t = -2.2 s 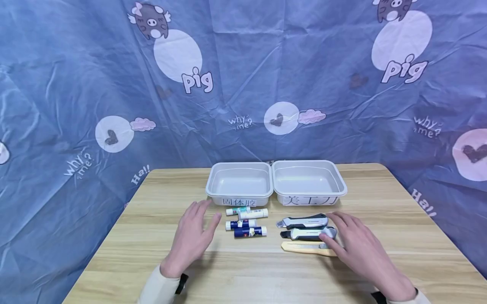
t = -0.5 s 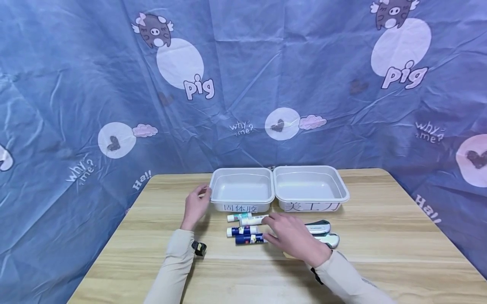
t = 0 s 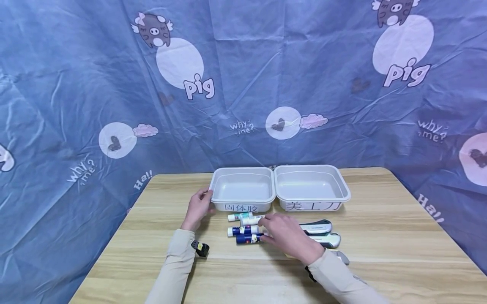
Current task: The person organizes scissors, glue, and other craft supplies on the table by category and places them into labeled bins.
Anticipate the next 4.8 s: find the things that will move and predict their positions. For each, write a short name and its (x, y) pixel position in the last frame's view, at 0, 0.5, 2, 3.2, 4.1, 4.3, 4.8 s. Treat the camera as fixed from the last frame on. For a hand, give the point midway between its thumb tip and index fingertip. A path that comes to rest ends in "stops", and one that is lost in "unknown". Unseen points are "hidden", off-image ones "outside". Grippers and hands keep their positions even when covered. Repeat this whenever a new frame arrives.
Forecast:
dark blue glue stick with blue cap: (252, 239) (252, 238) (251, 237) (246, 227) (242, 208) (243, 203) (247, 194)
right hand: (265, 235) (265, 239) (266, 240) (259, 231) (254, 212) (254, 207) (259, 198)

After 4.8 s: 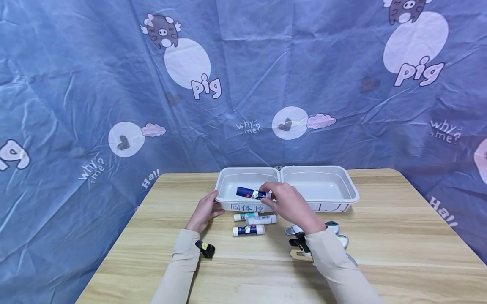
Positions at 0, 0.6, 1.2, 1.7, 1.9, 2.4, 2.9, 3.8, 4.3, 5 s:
dark blue glue stick with blue cap: (253, 194) (257, 192) (260, 190) (260, 191) (260, 190) (259, 192) (259, 196) (266, 199) (259, 199) (259, 199)

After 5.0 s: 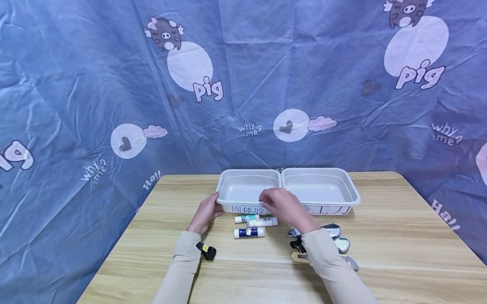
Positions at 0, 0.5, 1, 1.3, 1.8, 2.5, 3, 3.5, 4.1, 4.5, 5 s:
dark blue glue stick with white ends: (250, 232) (250, 232) (250, 232) (250, 232) (248, 233) (246, 235) (245, 237) (245, 237) (246, 234) (248, 228) (249, 219)
right hand: (266, 206) (258, 217) (255, 226) (256, 230) (255, 235) (253, 240) (251, 242) (251, 242) (252, 240) (253, 232) (254, 224)

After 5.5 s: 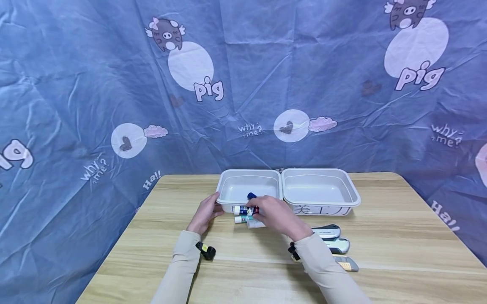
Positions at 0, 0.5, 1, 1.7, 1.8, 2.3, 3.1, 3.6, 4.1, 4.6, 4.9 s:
dark blue glue stick with white ends: (250, 210) (251, 206) (257, 198) (260, 197) (260, 197) (260, 197) (258, 195) stops
right hand: (254, 214) (256, 209) (262, 202) (265, 200) (265, 200) (266, 200) (267, 199) (266, 201) (263, 207) (259, 219) (261, 224)

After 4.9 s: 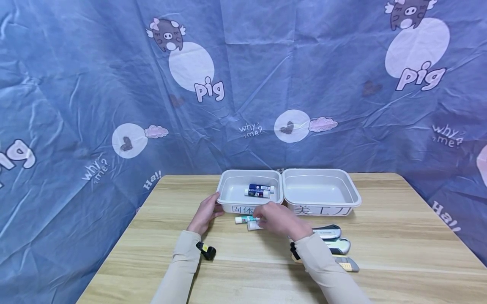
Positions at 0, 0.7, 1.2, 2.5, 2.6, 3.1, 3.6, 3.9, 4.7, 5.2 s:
white glue stick: (260, 225) (261, 225) (261, 225) (255, 222) (255, 221) (255, 217) (254, 216) (254, 213) (257, 205) (259, 203)
right hand: (261, 225) (267, 227) (268, 226) (260, 225) (260, 224) (259, 221) (259, 218) (259, 216) (260, 209) (262, 207)

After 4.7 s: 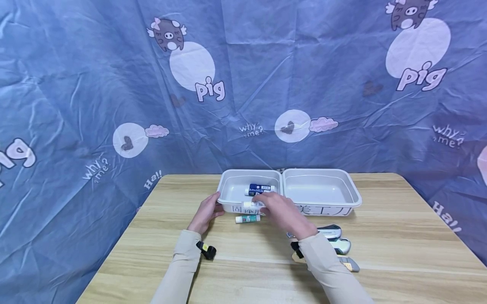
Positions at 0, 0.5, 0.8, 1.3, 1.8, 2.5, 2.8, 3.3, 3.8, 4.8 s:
right hand: (261, 209) (263, 207) (264, 205) (266, 202) (267, 201) (266, 200) (264, 201) (255, 207) (249, 216) (252, 224)

